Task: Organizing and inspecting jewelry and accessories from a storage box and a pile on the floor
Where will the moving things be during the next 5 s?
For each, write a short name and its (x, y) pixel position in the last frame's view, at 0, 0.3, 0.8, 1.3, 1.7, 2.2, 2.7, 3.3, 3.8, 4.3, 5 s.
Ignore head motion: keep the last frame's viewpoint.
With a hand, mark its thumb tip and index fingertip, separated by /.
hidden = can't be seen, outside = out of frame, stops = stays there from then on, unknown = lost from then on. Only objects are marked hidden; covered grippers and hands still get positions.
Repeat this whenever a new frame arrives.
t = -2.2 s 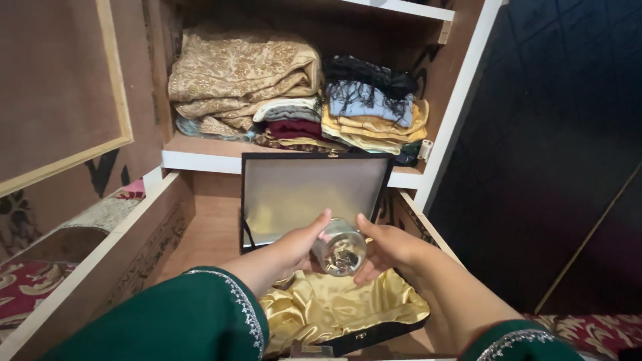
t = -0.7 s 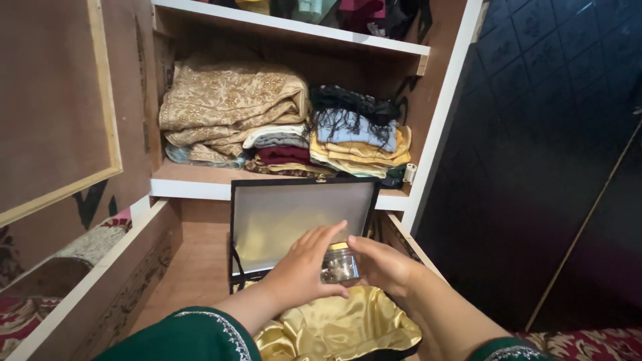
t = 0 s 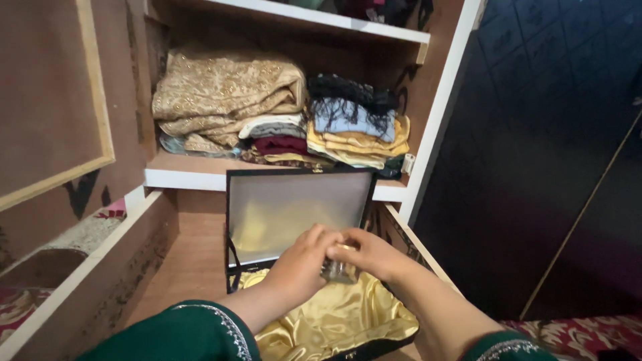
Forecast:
clear glass jar of gold jewelry: (340, 266) (328, 246) (311, 254) (314, 249) (314, 258) (327, 272) (342, 285) (343, 285) (343, 288) (342, 291) (338, 285)
round gold jar lid: (344, 248) (329, 234) (313, 244) (316, 239) (314, 249) (342, 237) (351, 239) (349, 243) (348, 246) stops
left hand: (329, 281)/(342, 243) (354, 277)/(326, 224) (339, 274)/(321, 239) (333, 273)/(318, 234) (334, 286)/(320, 241) (335, 306)/(327, 249) (348, 322)/(347, 255) (346, 321)/(346, 256) (346, 322)/(344, 256) (345, 327)/(344, 259) (344, 321)/(338, 256)
right hand: (327, 249)/(331, 244) (322, 241)/(332, 222) (299, 246)/(316, 239) (303, 247)/(306, 228) (304, 258)/(300, 236) (344, 209)/(326, 223) (354, 209)/(337, 228) (352, 211)/(334, 232) (349, 214)/(331, 233) (348, 216)/(331, 235) (344, 216)/(328, 236)

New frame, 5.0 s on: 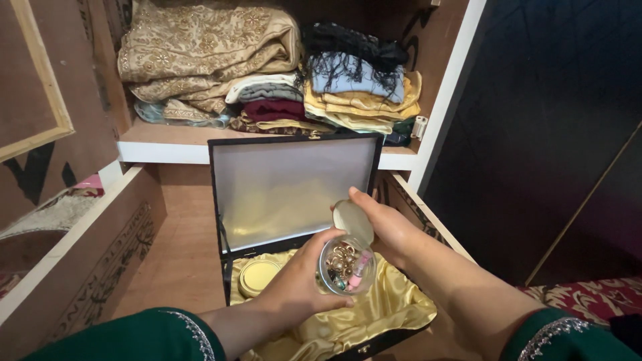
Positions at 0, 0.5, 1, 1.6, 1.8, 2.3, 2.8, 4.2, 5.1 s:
clear glass jar of gold jewelry: (346, 266) (336, 260) (334, 256) (319, 252) (317, 253) (317, 252) (322, 246) (313, 235) (309, 226)
round gold jar lid: (353, 223) (337, 217) (334, 214) (322, 231) (321, 233) (322, 234) (328, 221) (319, 209) (313, 205)
left hand: (354, 305)/(345, 233) (350, 295)/(332, 229) (351, 290)/(329, 227) (344, 272)/(324, 231) (343, 270)/(326, 230) (343, 267)/(328, 232) (295, 213)/(349, 249) (294, 193)/(338, 231) (288, 189)/(316, 210)
right hand: (351, 188)/(332, 210) (323, 211)/(317, 208) (320, 217)/(315, 208) (305, 240)/(307, 216) (304, 241)/(306, 218) (306, 246)/(303, 222) (316, 225)/(301, 204) (306, 216)/(300, 194) (292, 219)/(303, 185)

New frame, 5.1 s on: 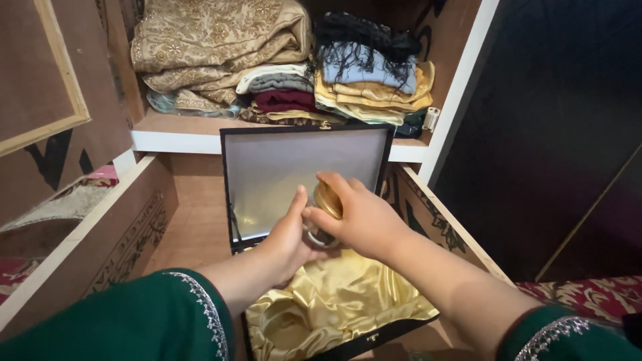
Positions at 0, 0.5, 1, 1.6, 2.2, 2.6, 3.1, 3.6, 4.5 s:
clear glass jar of gold jewelry: (323, 221) (340, 241) (344, 247) (382, 234) (579, 221) outside outside outside outside
round gold jar lid: (328, 200) (337, 224) (340, 231) (378, 216) (577, 202) outside outside outside outside
gold-lidded glass jar with pink contents: hidden (278, 270) (284, 263) (336, 231) (519, 219) outside outside outside outside
left hand: (302, 183)/(329, 205) (284, 295)/(279, 259) (300, 276)/(287, 243) (355, 236)/(340, 217) (545, 223)/(504, 175) outside outside outside outside
right hand: (307, 214)/(318, 179) (318, 243)/(333, 209) (321, 251)/(336, 217) (362, 237)/(376, 201) (544, 224)/(580, 181) outside outside outside outside

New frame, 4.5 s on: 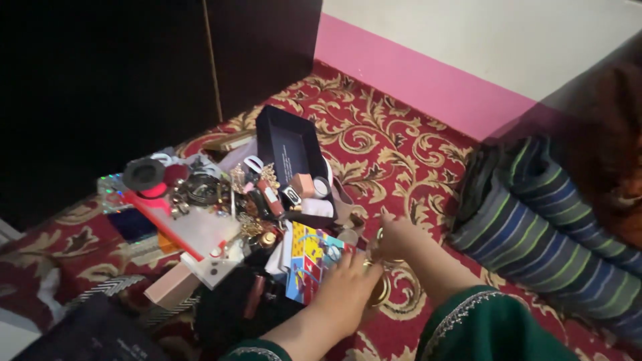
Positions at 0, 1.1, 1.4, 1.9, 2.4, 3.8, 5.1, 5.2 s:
clear glass jar of gold jewelry: (387, 249) (385, 294) stops
round gold jar lid: (385, 239) (385, 291) stops
gold-lidded glass jar with pink contents: (373, 293) (366, 350) stops
left hand: (351, 300)/(379, 266) (368, 331)/(368, 318) (380, 311)/(377, 282) (299, 244)/(300, 221) outside outside unknown
right hand: (372, 250)/(380, 221) (375, 281)/(382, 274) (377, 251)/(382, 241) (299, 176)/(313, 165) (30, 65)/(53, 60) outside outside outside

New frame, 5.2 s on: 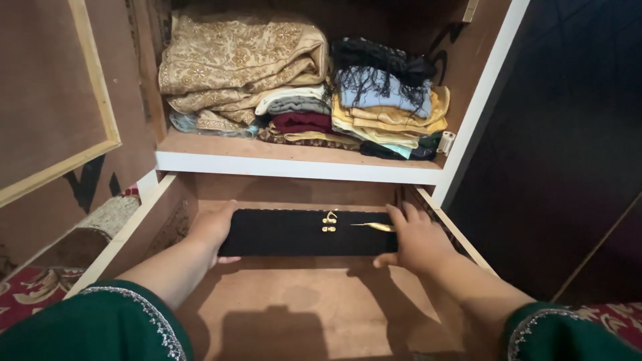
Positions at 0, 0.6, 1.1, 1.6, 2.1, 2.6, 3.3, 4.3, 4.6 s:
black embroidered jewelry box with gold satin lining: (311, 233) (303, 232) (348, 215) (523, 199) outside outside outside outside hidden
left hand: (242, 200)/(227, 216) (264, 267)/(272, 204) (293, 254)/(302, 186) (470, 257)/(478, 163) outside outside outside outside outside
right hand: (376, 265)/(388, 208) (384, 255)/(375, 205) (430, 246)/(429, 184) outside outside outside outside outside outside

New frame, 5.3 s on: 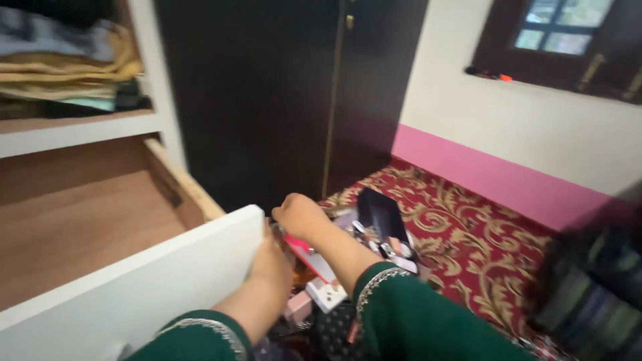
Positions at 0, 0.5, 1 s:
left hand: (301, 274)/(288, 253) (284, 278)/(292, 247) (210, 283)/(216, 280)
right hand: (276, 208)/(282, 212) (130, 260)/(158, 247) (93, 211)/(127, 222)

